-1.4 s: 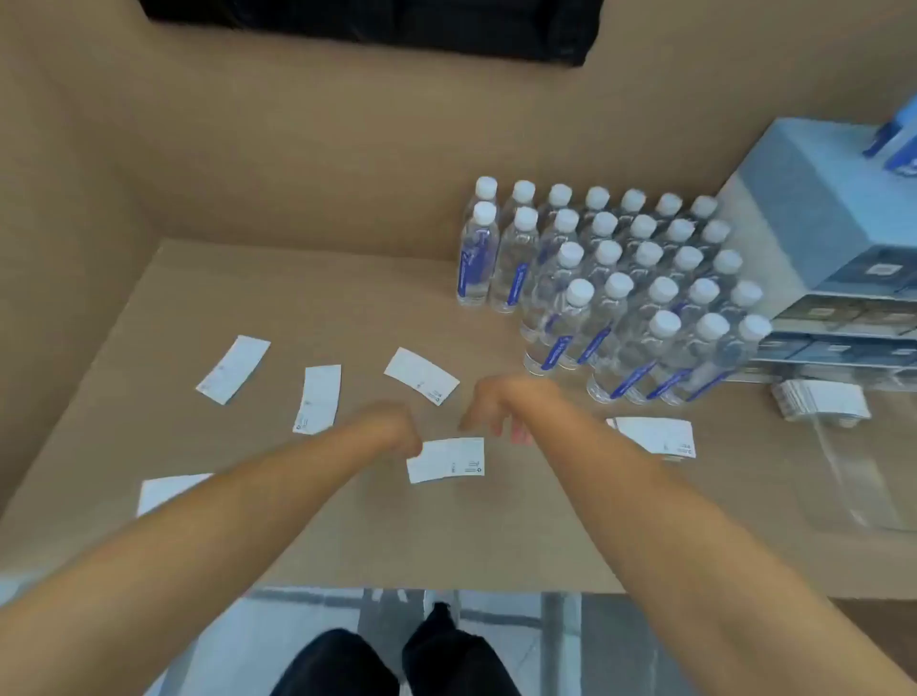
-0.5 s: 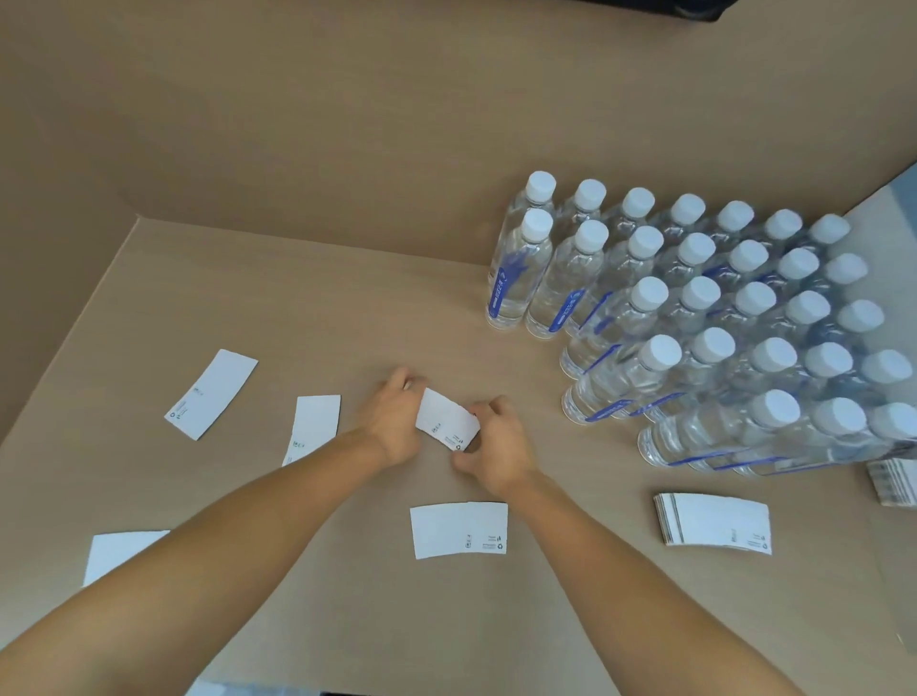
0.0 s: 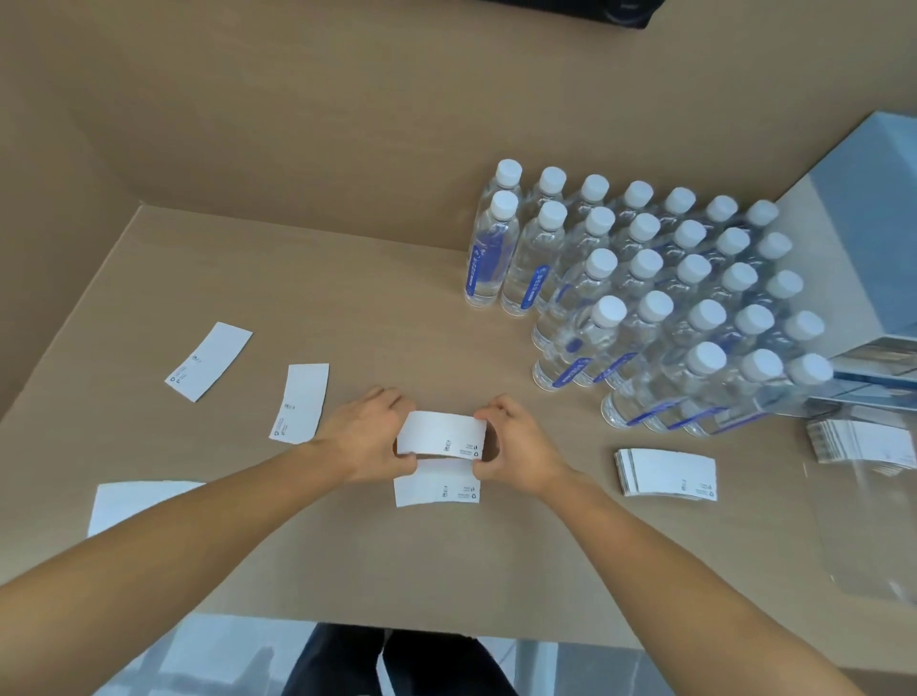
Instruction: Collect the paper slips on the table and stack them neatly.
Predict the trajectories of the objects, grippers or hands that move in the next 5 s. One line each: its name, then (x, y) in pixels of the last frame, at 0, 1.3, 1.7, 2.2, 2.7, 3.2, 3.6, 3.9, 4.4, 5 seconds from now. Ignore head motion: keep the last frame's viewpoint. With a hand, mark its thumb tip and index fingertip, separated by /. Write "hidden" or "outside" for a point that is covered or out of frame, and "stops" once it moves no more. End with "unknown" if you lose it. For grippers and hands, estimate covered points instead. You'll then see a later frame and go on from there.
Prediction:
white paper slip: (441, 435) (425, 488) (425, 488) (425, 488) (425, 488) (425, 488) (425, 488) (425, 488) hidden hidden
white paper slip: (299, 402) (299, 402) (299, 402) (304, 401) (300, 404) (293, 404) (316, 420) (394, 443) (436, 491) (439, 495)
left hand: (416, 451)/(409, 411) (371, 472)/(370, 452) (255, 413)/(270, 385) (270, 372)/(319, 363) (285, 379)/(328, 372) (259, 398)/(263, 384) (284, 441)/(276, 410) (366, 467)/(349, 437) (408, 505)/(398, 465) (406, 512)/(395, 478)
right hand: (472, 463)/(472, 423) (442, 476)/(450, 431) (316, 422)/(344, 403) (268, 423)/(319, 415) (274, 433)/(319, 417) (307, 438)/(332, 409) (350, 442)/(351, 399) (426, 464)/(420, 415) (466, 505)/(462, 462) (468, 503)/(463, 471)

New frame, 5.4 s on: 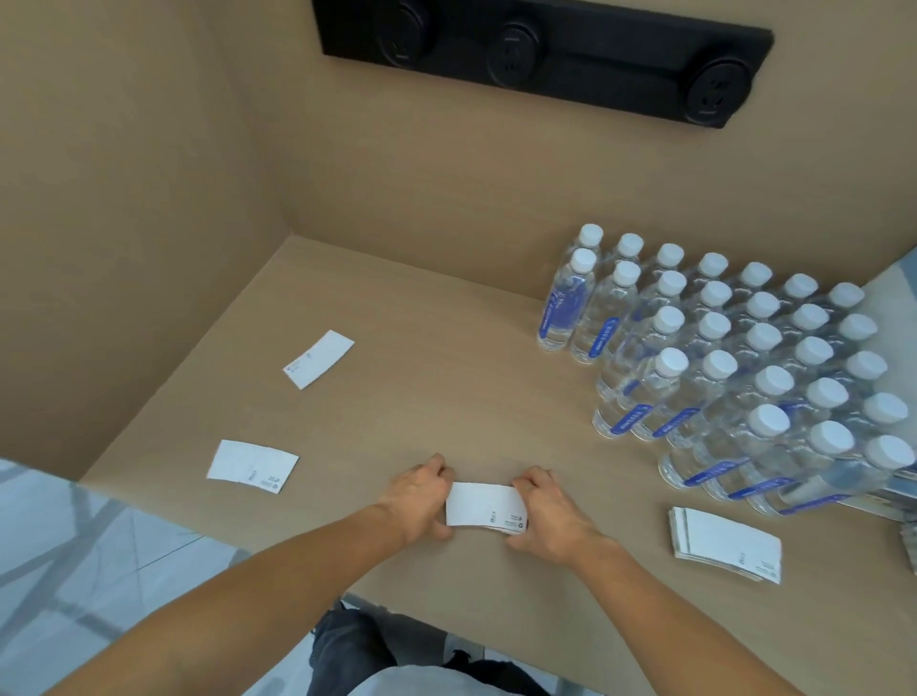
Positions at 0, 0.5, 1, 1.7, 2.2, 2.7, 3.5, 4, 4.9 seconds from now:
white paper slip: (486, 507) (460, 503) (460, 503) (460, 503) (460, 503) hidden hidden hidden hidden
white paper slip: (252, 465) (252, 465) (249, 464) (302, 462) (448, 487) (486, 506) (486, 508) (486, 507) (478, 495)
left hand: (451, 525)/(446, 479) (279, 501)/(280, 457) (209, 479)/(224, 445) (262, 467)/(273, 436) (416, 494)/(417, 459) (455, 520)/(451, 482) (449, 520)/(448, 487) (451, 515)/(452, 483) (381, 454)/(366, 433)
right hand: (505, 531)/(512, 489) (331, 485)/(344, 449) (263, 483)/(286, 455) (320, 488)/(342, 455) (464, 514)/(483, 471) (512, 522)/(518, 490) (522, 527)/(523, 496) (516, 530)/(521, 495) (449, 455)/(455, 443)

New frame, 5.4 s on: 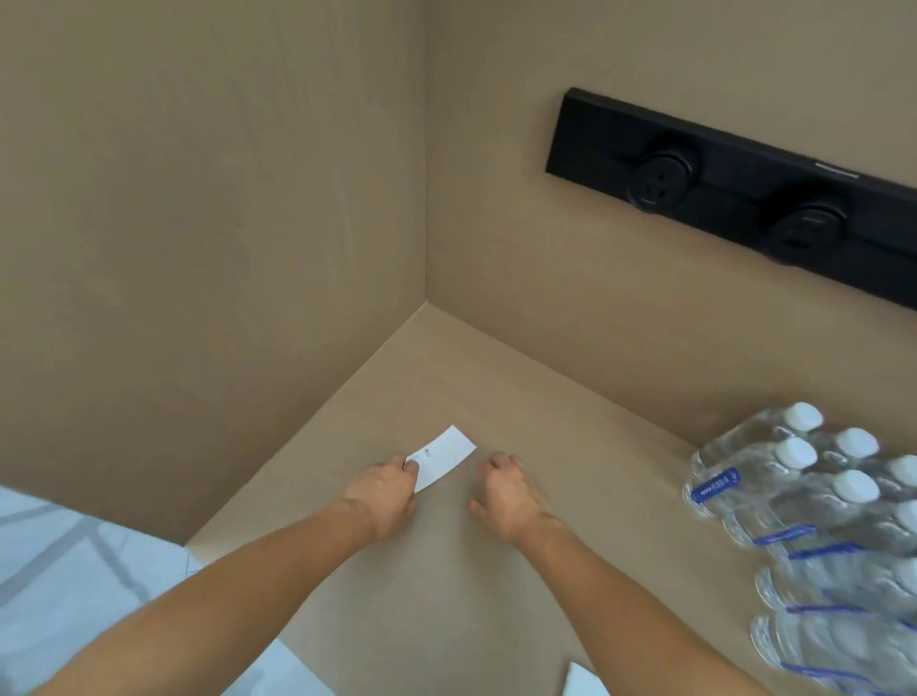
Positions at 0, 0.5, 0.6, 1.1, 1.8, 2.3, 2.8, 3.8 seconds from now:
white paper slip: (440, 456) (436, 458) (435, 461) (445, 454) (447, 454) (489, 500) (607, 658) outside
left hand: (410, 492)/(404, 474) (455, 459)/(436, 432) (453, 460)/(438, 429) (421, 447)/(440, 433) (420, 435)/(436, 431) (461, 496)/(474, 470) (580, 674)/(585, 618) outside/(593, 673)
right hand: (472, 493)/(483, 473) (403, 466)/(454, 465) (406, 468)/(457, 464) (447, 477)/(463, 456) (451, 474)/(468, 452) (505, 528)/(516, 504) outside/(645, 660) outside

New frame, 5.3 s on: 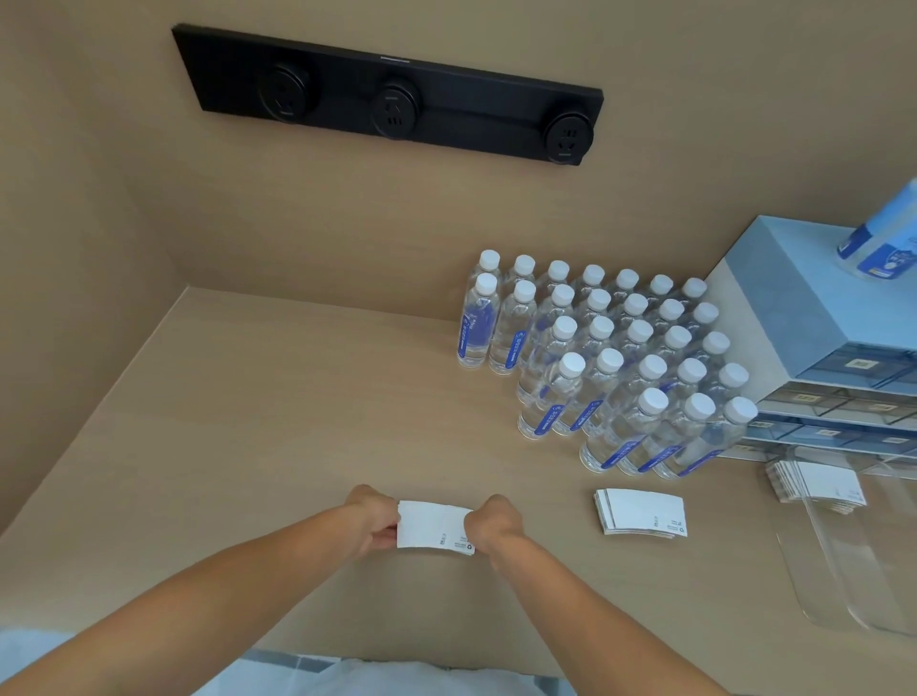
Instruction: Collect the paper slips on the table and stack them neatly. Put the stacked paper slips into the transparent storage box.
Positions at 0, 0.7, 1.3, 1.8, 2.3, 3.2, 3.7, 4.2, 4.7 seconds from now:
white paper slip: (434, 527) (436, 528) (516, 517) (649, 503) (646, 508) (633, 508) stops
stack of white paper slips: (640, 512) (640, 512) (640, 512) (636, 523) (632, 515) (620, 513) stops
left hand: (390, 525)/(400, 520) (403, 535)/(407, 511) (484, 520)/(491, 490) (632, 522)/(619, 480) (627, 525)/(611, 489) (606, 522)/(600, 495) (610, 523)/(602, 496) (621, 527)/(612, 504) (622, 540)/(602, 488)
right hand: (480, 519)/(476, 521) (465, 546)/(470, 518) (549, 559)/(556, 522) (682, 527)/(674, 490) (680, 529)/(666, 497) (679, 520)/(655, 493) (674, 523)/(654, 489) (671, 525)/(654, 492) (671, 555)/(652, 479)

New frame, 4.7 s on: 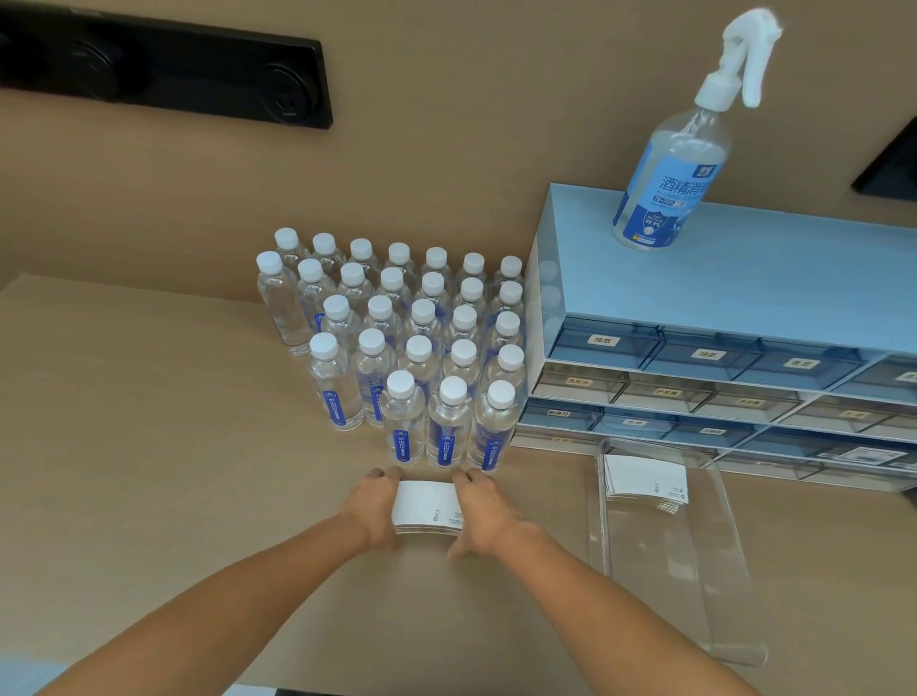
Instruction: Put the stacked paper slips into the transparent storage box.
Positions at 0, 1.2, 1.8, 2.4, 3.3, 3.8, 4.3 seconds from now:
white paper slip: (427, 504) (428, 506) (428, 505) (428, 507) (480, 537) (658, 530) (672, 534)
stack of white paper slips: (427, 509) (427, 512) (426, 513) (428, 509) (478, 550) (683, 548) (707, 546)
left hand: (397, 538)/(397, 482) (403, 464)/(412, 488) (416, 502)/(382, 496) (398, 523)/(402, 487) (443, 549)/(453, 514) (622, 555)/(627, 504) (648, 556)/(641, 509)
right hand: (445, 556)/(454, 473) (449, 461)/(455, 472) (430, 523)/(456, 496) (461, 523)/(453, 482) (505, 581)/(514, 531) (699, 579)/(691, 528) (714, 566)/(697, 525)

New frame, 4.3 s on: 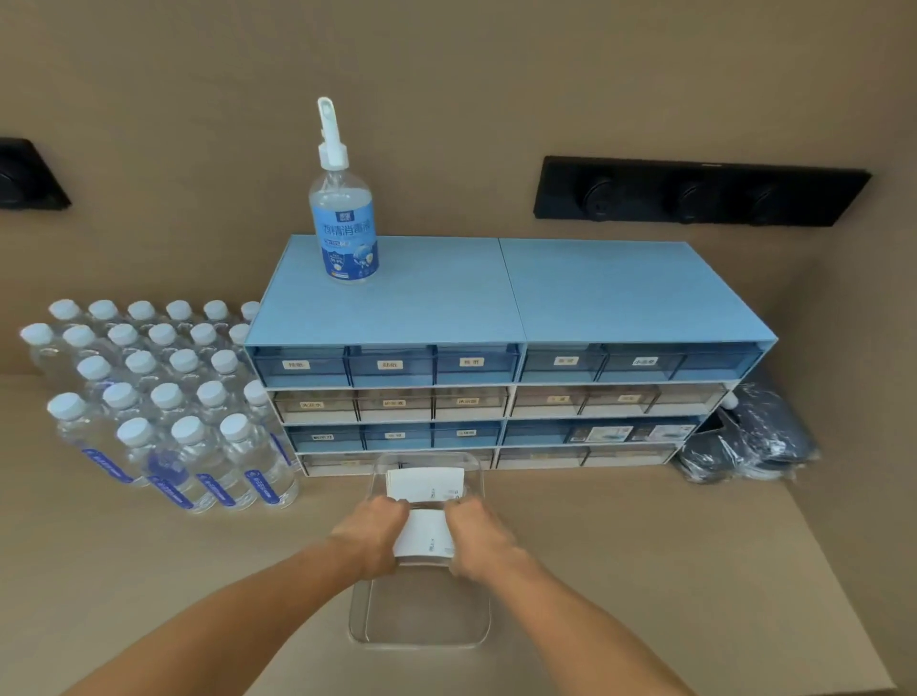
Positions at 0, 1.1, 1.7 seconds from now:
left hand: (395, 558)/(400, 515) (382, 541)/(394, 519) (396, 540)/(399, 501)
right hand: (458, 557)/(452, 521) (456, 549)/(448, 513) (439, 544)/(450, 511)

